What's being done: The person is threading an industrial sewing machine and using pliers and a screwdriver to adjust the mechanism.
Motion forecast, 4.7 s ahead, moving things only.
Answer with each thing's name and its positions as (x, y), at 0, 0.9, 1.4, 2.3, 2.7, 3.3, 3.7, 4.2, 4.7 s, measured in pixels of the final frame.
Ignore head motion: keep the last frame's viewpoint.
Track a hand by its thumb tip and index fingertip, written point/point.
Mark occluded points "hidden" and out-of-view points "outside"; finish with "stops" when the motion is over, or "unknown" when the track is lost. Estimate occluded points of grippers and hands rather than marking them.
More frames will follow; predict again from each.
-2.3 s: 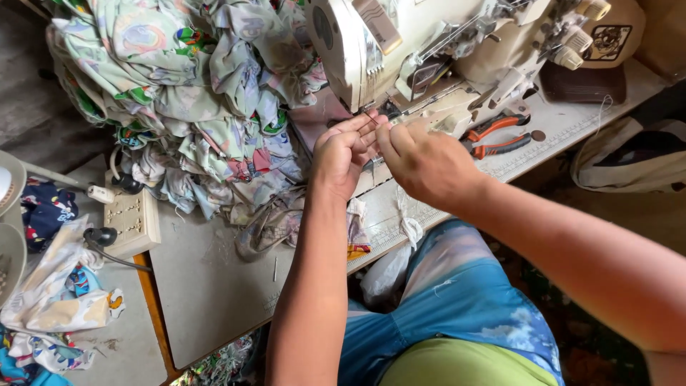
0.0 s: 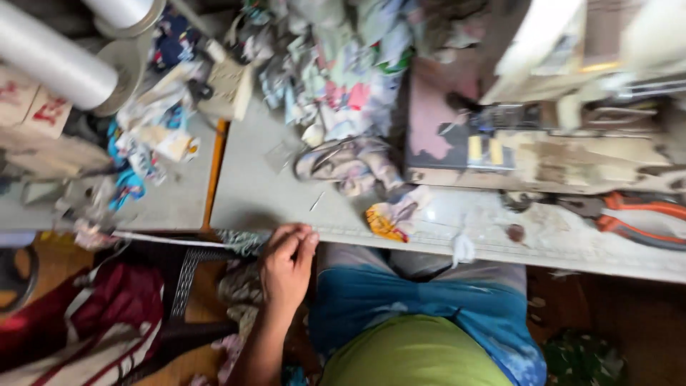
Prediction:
sewing machine needle: (316, 202) (351, 240) (373, 264) hidden hidden hidden hidden (320, 208) hidden
left hand: (312, 232)/(308, 234) (313, 202)/(308, 204) (364, 268)/(368, 267) (254, 201)/(241, 185) (262, 186)/(256, 175) (306, 173)/(302, 165) (304, 181)/(299, 181) (309, 202)/(297, 191) (324, 210)/(319, 206)
right hand: (665, 290)/(651, 289) (419, 210)/(406, 201) (383, 274)/(378, 266) (421, 223)/(417, 218) (438, 210)/(436, 213) (430, 210)/(428, 211) (413, 222)/(415, 218) (339, 195)/(337, 191) (337, 195)/(334, 193)

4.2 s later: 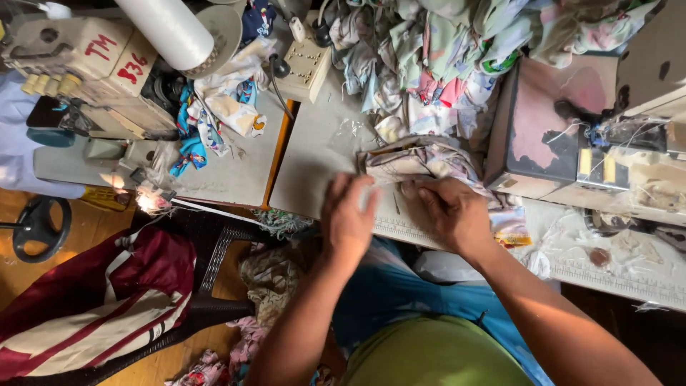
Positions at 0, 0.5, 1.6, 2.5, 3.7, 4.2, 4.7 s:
small clear plastic bag: (346, 133) (346, 133) (346, 133) (365, 151) (474, 231) (511, 229) (540, 231)
sewing machine needle: (397, 202) hidden (428, 184) (429, 191) hidden hidden hidden
left hand: (385, 194)/(376, 181) (395, 205)/(390, 200) (388, 206)/(375, 197) (363, 147)/(352, 136) (468, 236)/(449, 217) (495, 233)/(479, 214) (522, 236)/(517, 222)
right hand: (422, 191)/(420, 186) (419, 191)/(417, 188) (428, 189)/(426, 186) (438, 200)/(436, 191) (493, 228)/(480, 243) (523, 241)/(529, 211) (561, 241)/(564, 208)

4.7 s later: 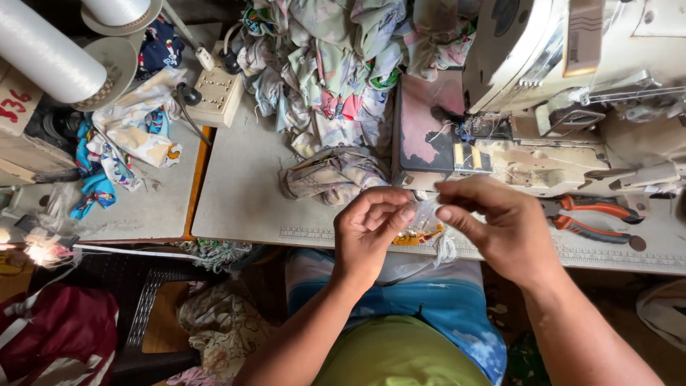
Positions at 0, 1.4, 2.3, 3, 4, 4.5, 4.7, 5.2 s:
grey zippered pouch: (577, 118) (577, 118) (577, 118) (577, 118) (578, 116) (574, 120) (584, 189) (481, 299)
small clear plastic bag: (423, 209) (446, 251) (512, 261) (519, 264) (586, 300) (623, 288) (648, 301) (532, 292)
left hand: (411, 216)/(406, 204) (420, 253)/(425, 245) (497, 270)/(487, 272) (510, 273)/(506, 268) (566, 125)/(563, 132) (563, 150)/(563, 136) (542, 209)/(549, 198) (454, 327)/(458, 309)
right hand: (440, 215)/(440, 188) (476, 286)/(449, 257) (510, 284)/(522, 262) (515, 282)/(521, 254) (574, 307)/(571, 307) (603, 293)/(604, 296) (633, 302)/(627, 302) (522, 292)/(514, 294)

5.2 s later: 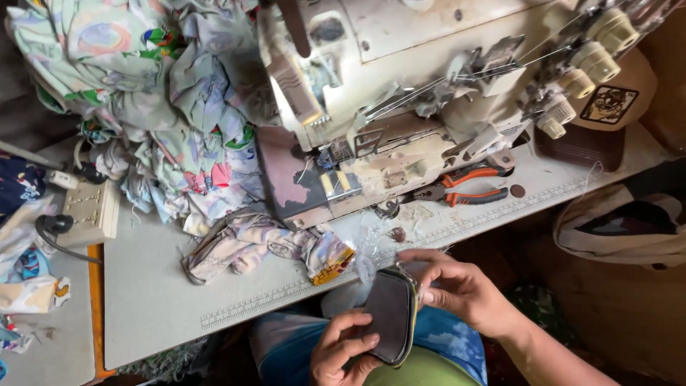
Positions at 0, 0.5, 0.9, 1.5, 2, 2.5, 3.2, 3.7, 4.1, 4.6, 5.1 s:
grey zippered pouch: (390, 316) (346, 380) (304, 353) (321, 385) outside (329, 381) (326, 367) (326, 364) (331, 363) (341, 359) (332, 362)
small clear plastic bag: (421, 295) (341, 336) outside outside (337, 385) (343, 354) (331, 367) hidden hidden hidden hidden
left hand: (379, 354)/(378, 334) (343, 337)/(353, 313) (293, 321)/(295, 315) (318, 381)/(314, 348) outside/(307, 352) outside/(309, 354) (319, 381)/(305, 346) (330, 372)/(309, 339) (326, 369)/(307, 336) (335, 367)/(318, 336) (310, 373)/(312, 333)
right hand: (423, 293)/(419, 297) (348, 332)/(346, 332) outside outside outside (351, 363)/(350, 358) (341, 371)/(340, 371) (329, 369)/(336, 366) (340, 376)/(340, 376) (351, 369)/(354, 365) outside/(349, 358)

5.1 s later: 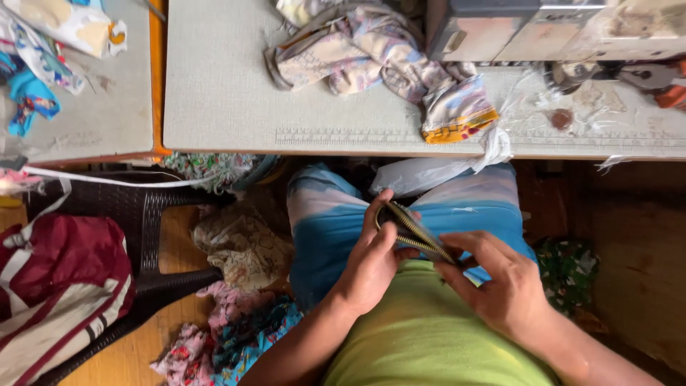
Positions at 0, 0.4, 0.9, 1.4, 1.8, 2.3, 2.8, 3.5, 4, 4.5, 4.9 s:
grey zippered pouch: (415, 232) (410, 203) (500, 239) (571, 315) (640, 122) outside outside stops
left hand: (391, 232)/(392, 194) (408, 217)/(406, 199) (511, 264)/(507, 239) (548, 326)/(553, 277) (511, 220)/(494, 151) (412, 219)/(421, 210) (430, 170)/(436, 166) outside outside outside outside
right hand: (440, 271)/(446, 234) (457, 256)/(467, 221) (647, 292)/(619, 277) (597, 240)/(566, 229) (661, 116)/(666, 130) outside outside (583, 25)/(569, 6) (545, 69)/(553, 44) (546, 71)/(544, 53) (545, 73)/(551, 49)

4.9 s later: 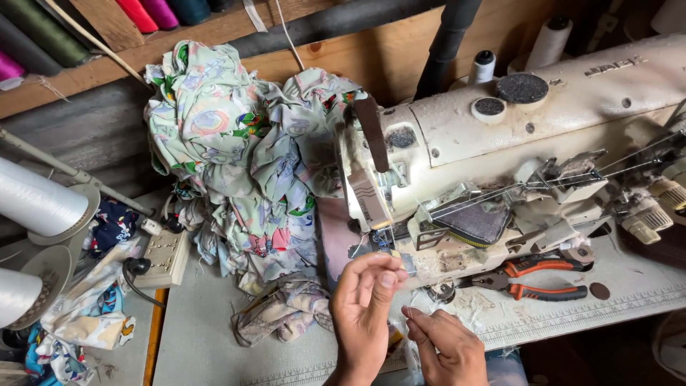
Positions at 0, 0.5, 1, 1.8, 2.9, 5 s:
orange-handled pliers: (527, 279) (527, 279) (527, 279) (527, 279) (527, 279) outside
small sewing machine lamp: (369, 199) (363, 198) (356, 202) (355, 196) (355, 196) hidden
left hand: (391, 275)/(391, 263) (394, 213)/(365, 221) (384, 236)/(379, 230) (363, 330)/(364, 328) (435, 371)/(444, 350) (418, 336)/(415, 340)
right hand: (410, 322)/(405, 308) (409, 319)/(408, 302) (410, 318)/(407, 302) (402, 284)/(389, 284) (446, 355)/(444, 353) outside

